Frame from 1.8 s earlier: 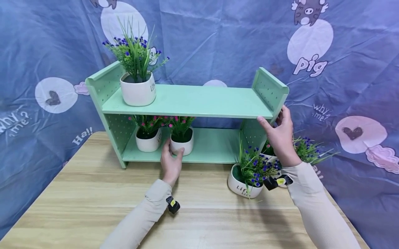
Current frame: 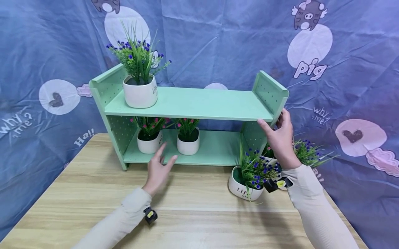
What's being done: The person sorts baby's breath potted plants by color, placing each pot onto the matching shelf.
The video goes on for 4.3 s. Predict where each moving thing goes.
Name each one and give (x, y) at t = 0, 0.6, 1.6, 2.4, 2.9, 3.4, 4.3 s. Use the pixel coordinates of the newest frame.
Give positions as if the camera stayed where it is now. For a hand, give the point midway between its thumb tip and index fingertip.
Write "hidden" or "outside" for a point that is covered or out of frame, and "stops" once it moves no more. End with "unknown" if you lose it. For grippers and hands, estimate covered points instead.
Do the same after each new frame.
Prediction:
left hand: (173, 150) (114, 128) (117, 107) stops

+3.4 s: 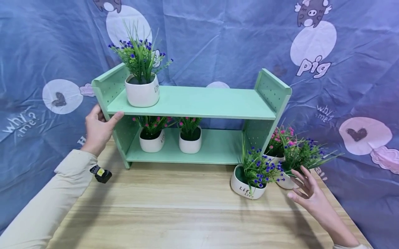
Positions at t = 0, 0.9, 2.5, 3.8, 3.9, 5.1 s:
white lettered pot with purple flowers: (251, 178) (251, 177) (236, 180) (215, 133) (214, 124) (201, 86)
right hand: (301, 179) (264, 185) (249, 186) (230, 146) (228, 139) (214, 88)

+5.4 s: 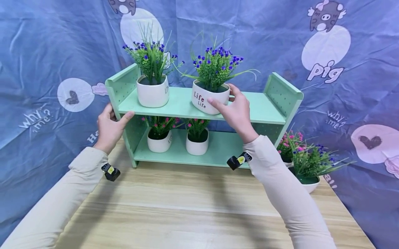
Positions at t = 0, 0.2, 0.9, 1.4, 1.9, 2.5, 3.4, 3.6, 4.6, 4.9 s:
white lettered pot with purple flowers: (211, 86) (212, 87) (212, 87) (206, 86) (202, 84) stops
right hand: (223, 90) (223, 90) (224, 96) (215, 100) (210, 98) (210, 96) (236, 102) (254, 107) (327, 150) (336, 172)

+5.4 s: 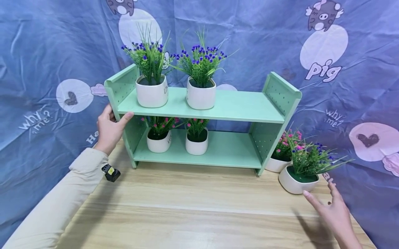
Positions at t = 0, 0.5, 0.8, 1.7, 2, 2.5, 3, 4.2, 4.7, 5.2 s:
white pot with purple flowers: (301, 174) (301, 174) (301, 173) (300, 171) (301, 173) (304, 178) (309, 181) (287, 166) (270, 146) (266, 119)
right hand: (328, 187) (318, 184) (315, 182) (312, 179) (313, 180) (316, 182) (321, 182) (296, 169) (280, 151) (277, 124)

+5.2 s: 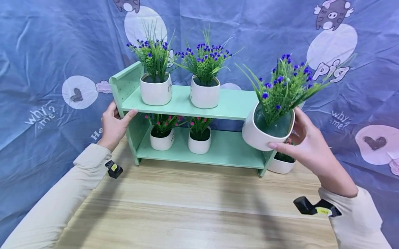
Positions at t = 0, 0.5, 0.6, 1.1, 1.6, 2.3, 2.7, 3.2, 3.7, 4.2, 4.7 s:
white pot with purple flowers: (272, 119) (259, 97) (258, 93) (255, 86) (251, 87) (253, 85) stops
right hand: (282, 124) (268, 99) (267, 95) (265, 87) (265, 88) (268, 89) (265, 86) (262, 88) (263, 89) (286, 91) (317, 111)

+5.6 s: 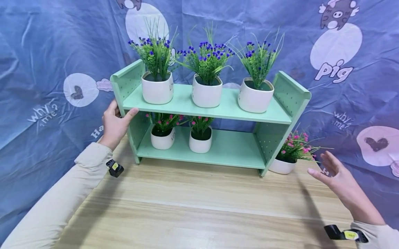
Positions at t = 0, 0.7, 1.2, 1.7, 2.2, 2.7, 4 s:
white pot with pink flowers: (286, 158) (286, 158) (286, 158) (288, 159) (290, 160) (290, 163) (299, 175)
right hand: (327, 160) (309, 168) (300, 165) (296, 163) (294, 163) (294, 167) (307, 184)

